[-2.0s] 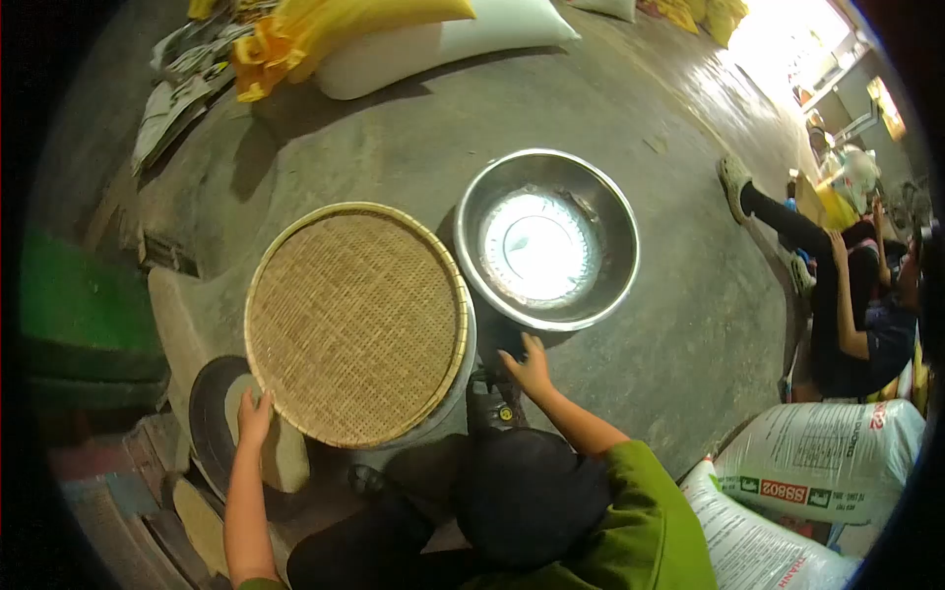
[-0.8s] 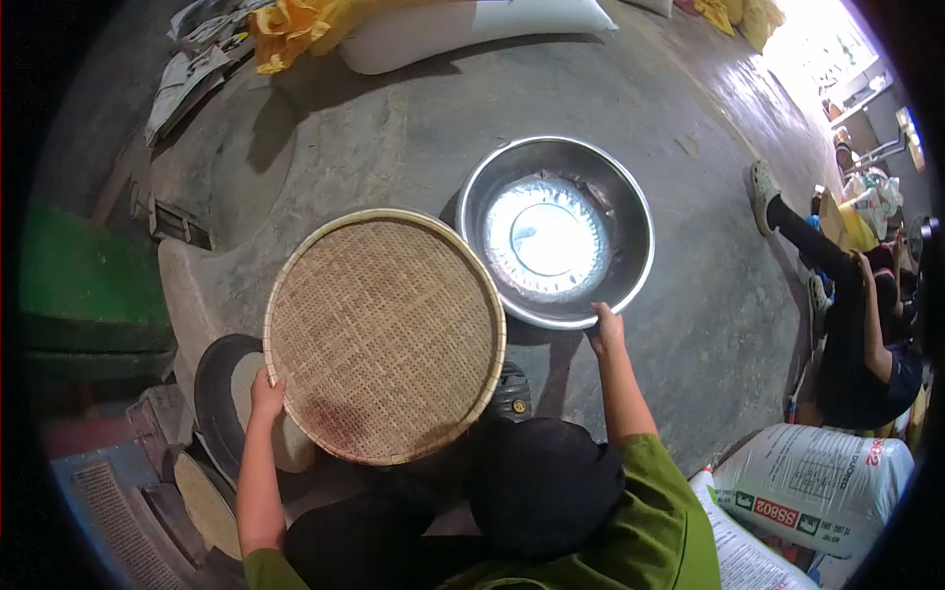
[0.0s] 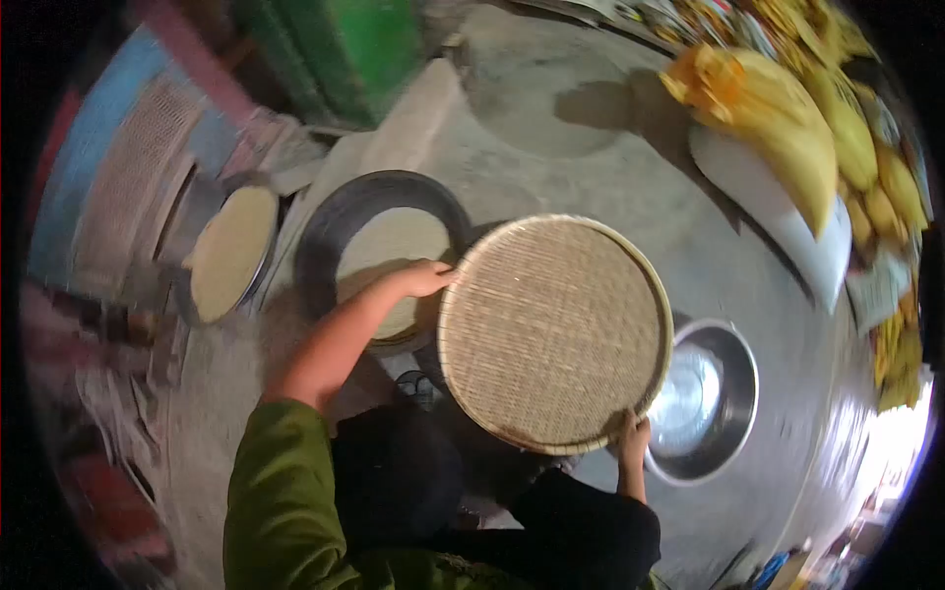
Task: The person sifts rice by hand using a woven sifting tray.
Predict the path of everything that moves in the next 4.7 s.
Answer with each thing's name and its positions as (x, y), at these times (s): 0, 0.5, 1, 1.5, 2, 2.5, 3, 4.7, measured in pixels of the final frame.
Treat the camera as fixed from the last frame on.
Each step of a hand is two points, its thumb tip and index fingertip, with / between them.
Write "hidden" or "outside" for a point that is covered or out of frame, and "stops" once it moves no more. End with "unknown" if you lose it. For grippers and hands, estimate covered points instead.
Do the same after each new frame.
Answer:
left hand: (458, 276)/(449, 271) (417, 300)/(391, 271) (407, 274)/(403, 262) (405, 314)/(382, 293) (414, 281)/(420, 255) (382, 298)/(374, 297) (400, 268)/(406, 248) (369, 295)/(363, 282)
right hand: (629, 408)/(625, 409) (640, 407)/(638, 412) (638, 404)/(635, 410) (637, 408)/(635, 414) (633, 410)/(634, 413) (632, 411)/(634, 414) (632, 411)/(634, 414) (666, 407)/(676, 401)

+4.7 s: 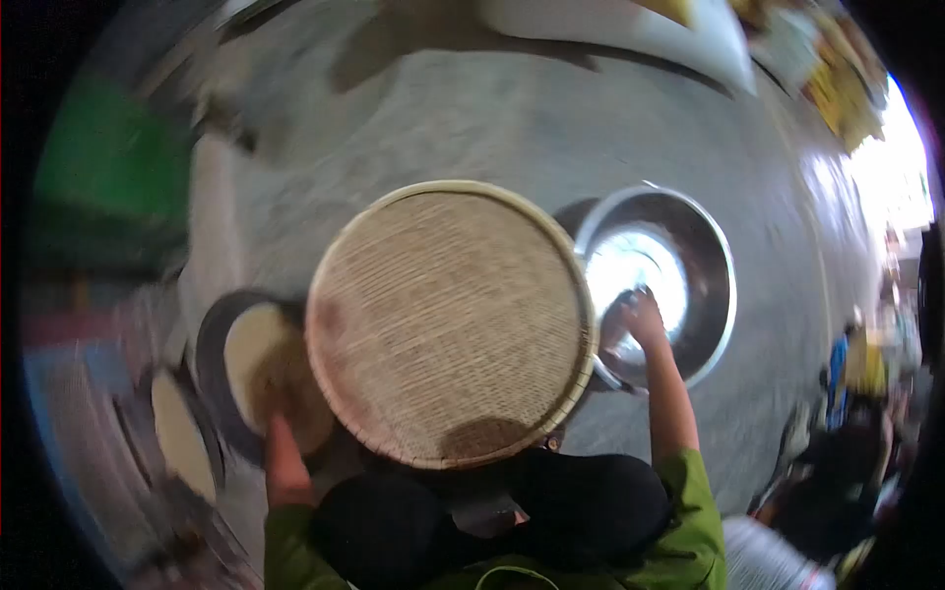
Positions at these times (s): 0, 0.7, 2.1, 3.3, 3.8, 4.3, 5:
left hand: (287, 390)/(277, 382) (280, 377)/(261, 358) (257, 377)/(265, 372) (294, 368)/(268, 363) (310, 369)/(308, 365) (294, 347)/(302, 349) (446, 345)/(444, 323)
right hand: (622, 309)/(631, 293) (630, 293)/(633, 278) (595, 295)/(592, 293) (587, 299)/(579, 306) stops

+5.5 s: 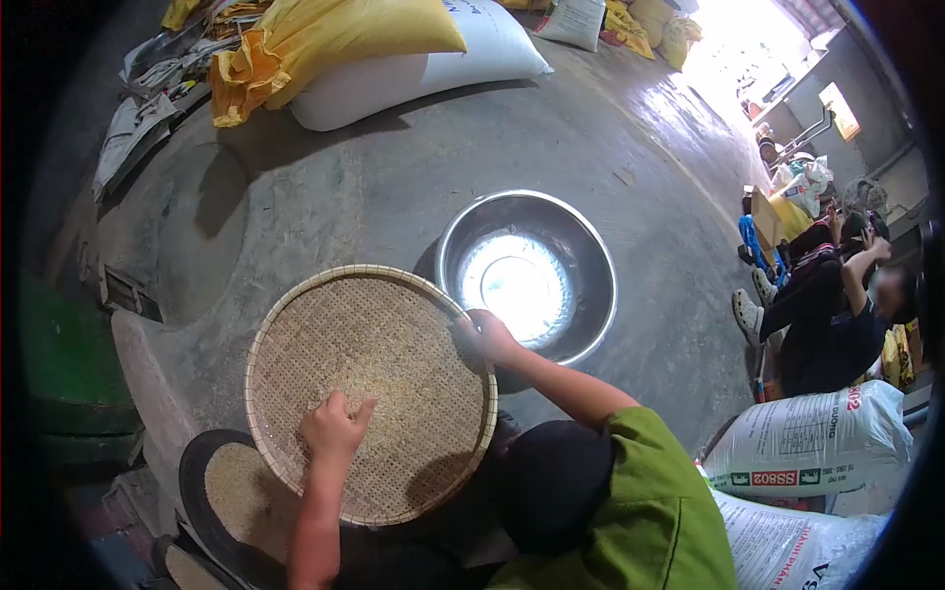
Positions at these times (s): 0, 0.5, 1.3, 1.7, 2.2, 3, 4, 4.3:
left hand: (362, 402)/(344, 410) (353, 408)/(350, 382) (351, 418)/(347, 412) (373, 418)/(356, 400) (361, 422)/(352, 395) (382, 443)/(383, 408) (304, 495)/(293, 494) (276, 495)/(286, 495)

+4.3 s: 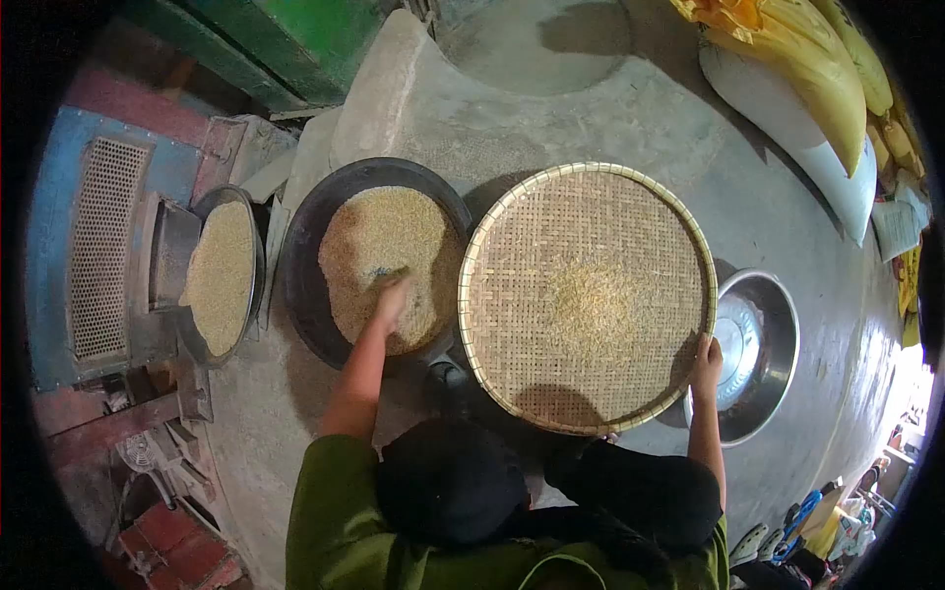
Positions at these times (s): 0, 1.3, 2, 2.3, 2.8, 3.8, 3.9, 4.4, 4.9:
left hand: (412, 273)/(415, 279) (625, 330)/(609, 324) (616, 345)/(629, 326) (627, 366)/(647, 307) (594, 313)/(603, 290) (514, 277)/(524, 246) (456, 253)/(447, 219) (445, 244)/(417, 224) (410, 245)/(407, 240)

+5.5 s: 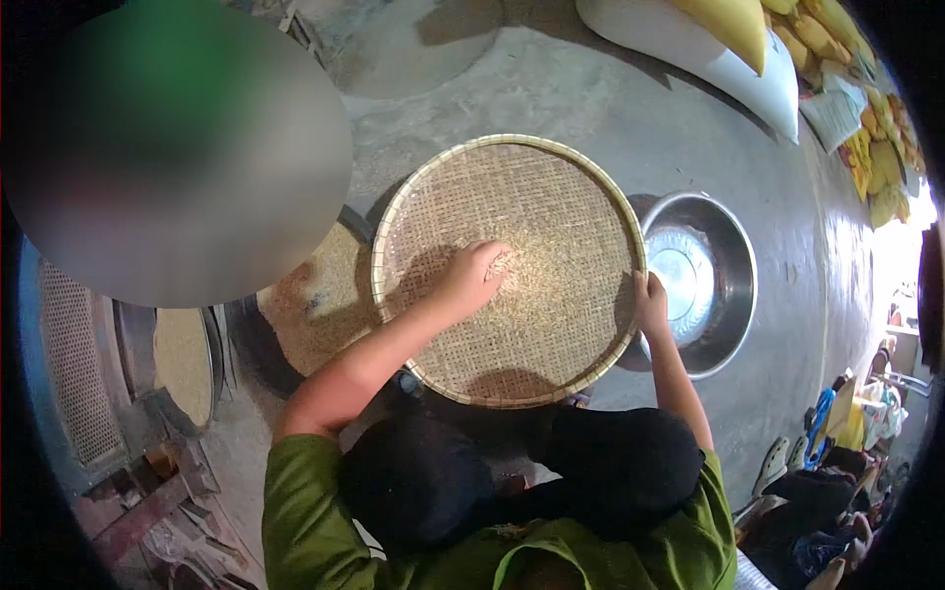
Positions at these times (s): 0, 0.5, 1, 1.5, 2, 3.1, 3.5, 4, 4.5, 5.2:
round woven bamboo sifting tray: (509, 270) (515, 271) (525, 270) (521, 274) (550, 309) (518, 275) (516, 276) (512, 274) (527, 272) (518, 282)
left hand: (506, 268)/(505, 251) (545, 269)/(543, 254) (562, 284)/(542, 261) (520, 280)/(540, 253) (560, 253)/(539, 253) (423, 265)/(422, 251) (400, 254)/(381, 225) (378, 235)/(365, 213) (392, 245)/(383, 219) (387, 263)/(372, 234)
right hand: (637, 274)/(635, 277) (635, 276)/(637, 273) (637, 275)/(640, 274) (638, 279)/(644, 278) (563, 275)/(532, 257) (632, 264)/(645, 261) (635, 266)/(645, 267) (651, 256)/(657, 261) (653, 265)/(658, 271) (633, 256)/(637, 244)

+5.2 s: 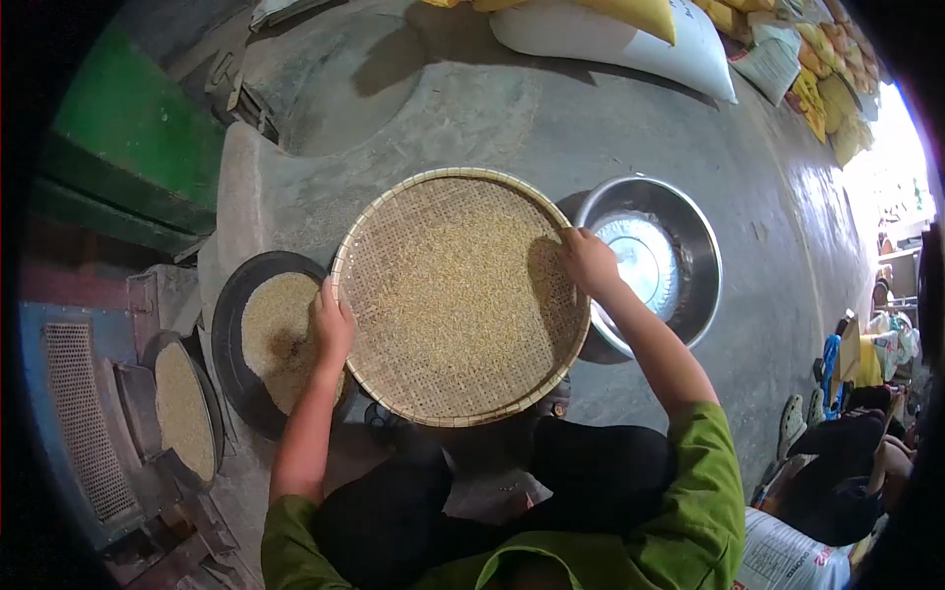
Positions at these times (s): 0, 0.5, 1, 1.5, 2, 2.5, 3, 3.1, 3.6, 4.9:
right hand: (567, 249)/(570, 237) (560, 247)/(561, 248) (584, 248)/(584, 239) (565, 253)/(559, 247) (561, 251)/(558, 247) (544, 272)/(544, 262) (533, 312)/(518, 287) (547, 305)/(531, 282) (637, 297)/(633, 293) (563, 243)/(556, 232)

